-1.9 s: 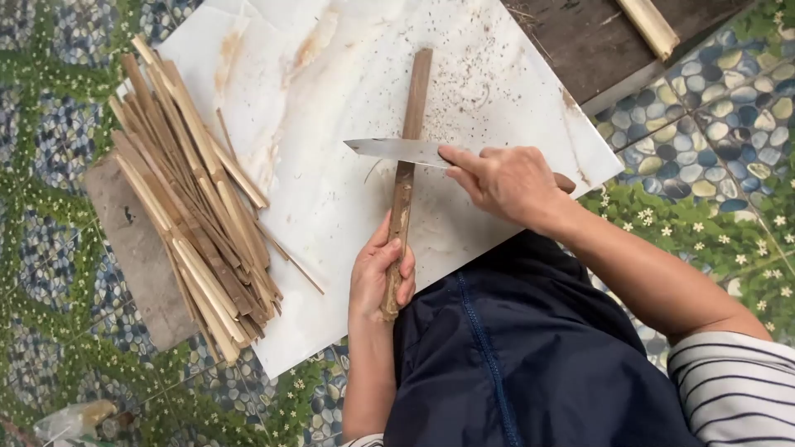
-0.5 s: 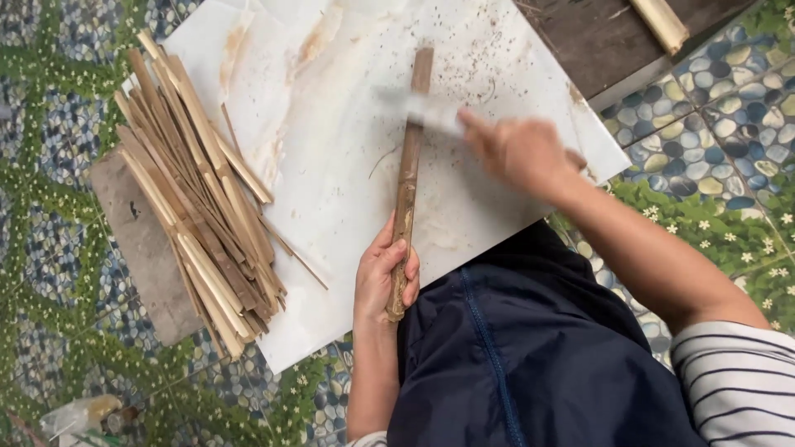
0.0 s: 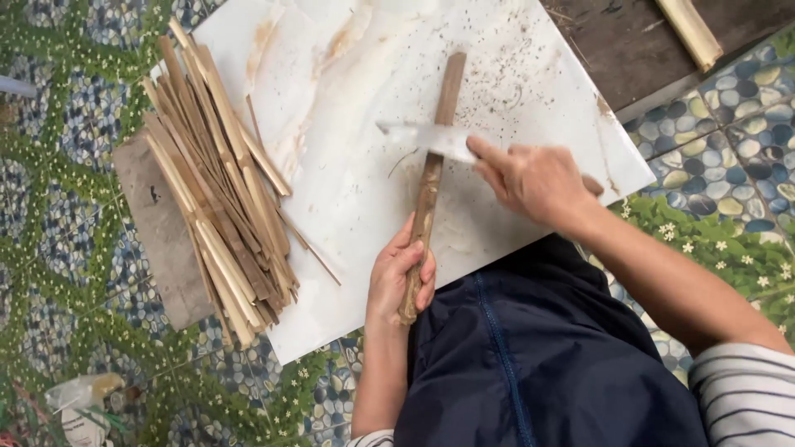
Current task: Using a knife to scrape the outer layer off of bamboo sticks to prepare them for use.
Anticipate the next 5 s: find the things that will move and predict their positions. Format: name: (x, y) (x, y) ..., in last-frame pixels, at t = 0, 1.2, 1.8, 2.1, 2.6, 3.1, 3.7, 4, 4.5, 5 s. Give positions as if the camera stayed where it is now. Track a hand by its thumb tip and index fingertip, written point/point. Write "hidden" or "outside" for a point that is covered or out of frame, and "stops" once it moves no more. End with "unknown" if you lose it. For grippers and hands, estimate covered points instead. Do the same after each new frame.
steel knife with wooden handle: (462, 145) (469, 154) (485, 137) (501, 112) (471, 158) (492, 104) (477, 129) (476, 119) (484, 112) (486, 92)
right hand: (480, 167)/(467, 146) (491, 180)/(476, 161) (517, 163)/(501, 142) (521, 139)/(507, 111) (490, 177)/(477, 158) (510, 123)/(500, 104) (504, 151)/(484, 125) (494, 139)/(484, 120) (502, 135)/(495, 113) (499, 108)/(498, 96)

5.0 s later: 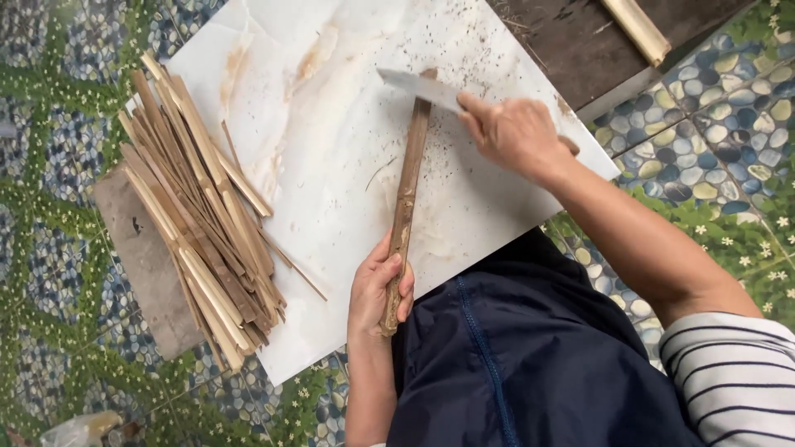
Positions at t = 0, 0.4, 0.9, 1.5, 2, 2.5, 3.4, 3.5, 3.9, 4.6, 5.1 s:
brown bamboo stick: (406, 201) (404, 200) (405, 200) (403, 199) (403, 198) (405, 200) (403, 201) (405, 199) (407, 190) stops
steel knife with wooden handle: (453, 99) (452, 107) (452, 120) (440, 121) (445, 115) (448, 89) (433, 125) (439, 96) (438, 148) (449, 144) (444, 139)
left hand: (401, 256)/(403, 221) (399, 255)/(401, 222) (399, 255)/(401, 222) (399, 256)/(400, 222) (400, 255)/(398, 222) (401, 256)/(399, 222) (400, 257)/(395, 223) (401, 258)/(396, 222) (405, 246)/(398, 211) stops
right hand: (467, 114)/(466, 102) (467, 121)/(466, 107) (466, 134)/(464, 119) (455, 138)/(450, 121) (463, 131)/(457, 115) (461, 102)/(460, 87) (451, 139)/(443, 118) (457, 109)/(453, 97) (468, 169)/(458, 159) (470, 162)/(455, 142) (463, 155)/(451, 134)

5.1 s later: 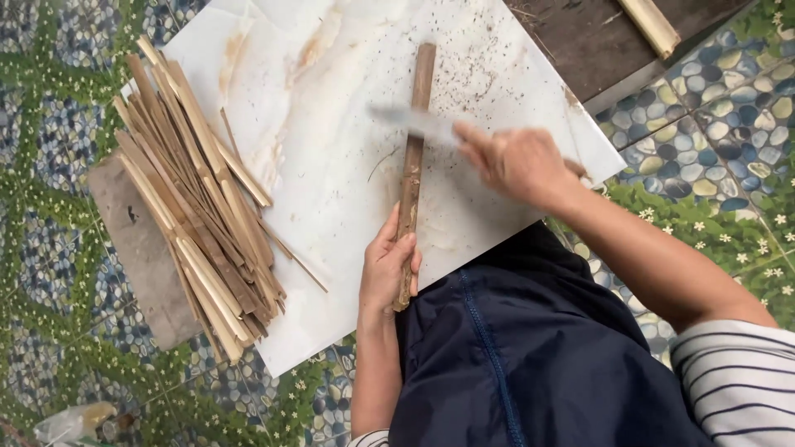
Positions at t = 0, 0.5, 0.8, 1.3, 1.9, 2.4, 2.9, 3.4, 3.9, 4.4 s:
brown bamboo stick: (411, 178) (411, 179) (411, 177) (401, 171) (392, 176) (405, 179) stops
steel knife with wooden handle: (448, 132) (440, 162) (440, 136) (431, 149) (422, 157) (429, 163) (436, 151) (447, 108) (436, 147) (437, 135)
left hand: (412, 235)/(402, 202) (410, 232)/(405, 202) (403, 229)/(404, 202) (398, 226)/(398, 198) (389, 226)/(390, 199) (399, 231)/(399, 203) stops
right hand: (468, 147)/(456, 126) (454, 179)/(448, 161) (463, 151)/(450, 130) (452, 168)/(439, 147) (436, 177)/(423, 153) (444, 179)/(436, 160) (462, 169)/(449, 146) (473, 129)/(456, 111) (448, 168)/(447, 143) (459, 150)/(446, 134)

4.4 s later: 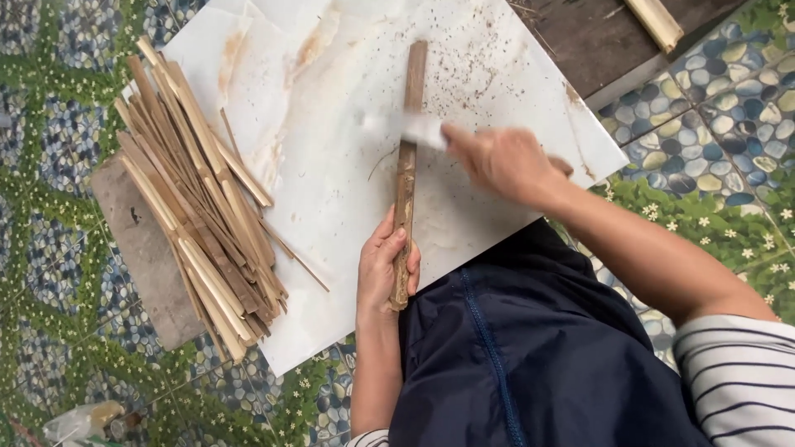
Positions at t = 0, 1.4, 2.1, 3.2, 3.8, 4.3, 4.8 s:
steel knife with wooden handle: (437, 133) (431, 149) (435, 143) (446, 103) (442, 80) (447, 75) (444, 87)
right hand: (459, 147)/(446, 132) (454, 165)/(439, 146) (452, 156)/(439, 138) (455, 114)/(471, 115) (451, 87)/(469, 101) (463, 88)/(467, 93) (457, 103)/(451, 93)

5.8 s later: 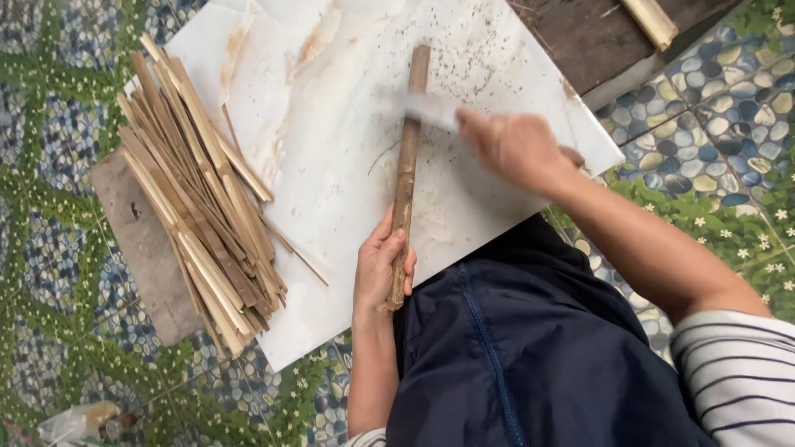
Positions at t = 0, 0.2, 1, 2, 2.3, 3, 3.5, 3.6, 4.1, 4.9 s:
steel knife with wooden handle: (452, 117) (440, 155) (435, 154) (430, 153) (439, 119) (428, 122) (425, 150) (427, 145) (436, 102) (429, 93)
right hand: (469, 133)/(461, 120) (457, 173)/(443, 152) (460, 169)/(442, 155) (448, 172)/(434, 150) (454, 134)/(446, 121) (443, 131)/(437, 120) (441, 162)/(429, 145) (445, 157)/(434, 140) (452, 115)/(445, 100) (444, 102)/(440, 93)

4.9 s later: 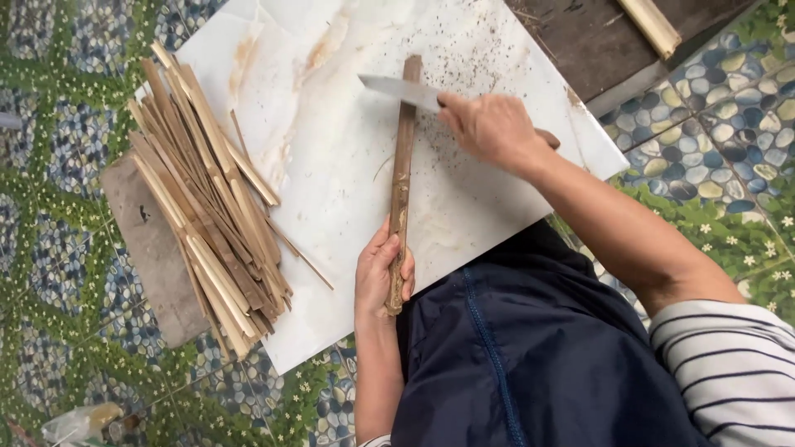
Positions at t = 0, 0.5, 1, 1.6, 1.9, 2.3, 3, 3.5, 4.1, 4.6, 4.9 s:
brown bamboo stick: (401, 185) (400, 186) (400, 186) (401, 184) (401, 184) (394, 180) (429, 194) (427, 200) (424, 195) stops
steel knife with wooden handle: (434, 99) (435, 131) (433, 161) (439, 123) (445, 109) (433, 142) (459, 142) (466, 143) (468, 142) (466, 123) (479, 92)
left hand: (398, 237)/(398, 211) (398, 239)/(396, 212) (397, 241)/(396, 211) (398, 237)/(397, 210) (397, 237)/(399, 209) (393, 234)/(394, 206) (420, 248)/(421, 219) (419, 252)/(416, 222) stops
right hand: (448, 109)/(445, 100) (457, 143)/(447, 129) (451, 174)/(440, 154) (454, 137)/(449, 124) (461, 121)/(455, 110) (447, 152)/(445, 142) (487, 163)/(468, 140) (481, 166)/(470, 145) (487, 161)/(474, 145) (481, 138)/(474, 126) (490, 103)/(489, 95)

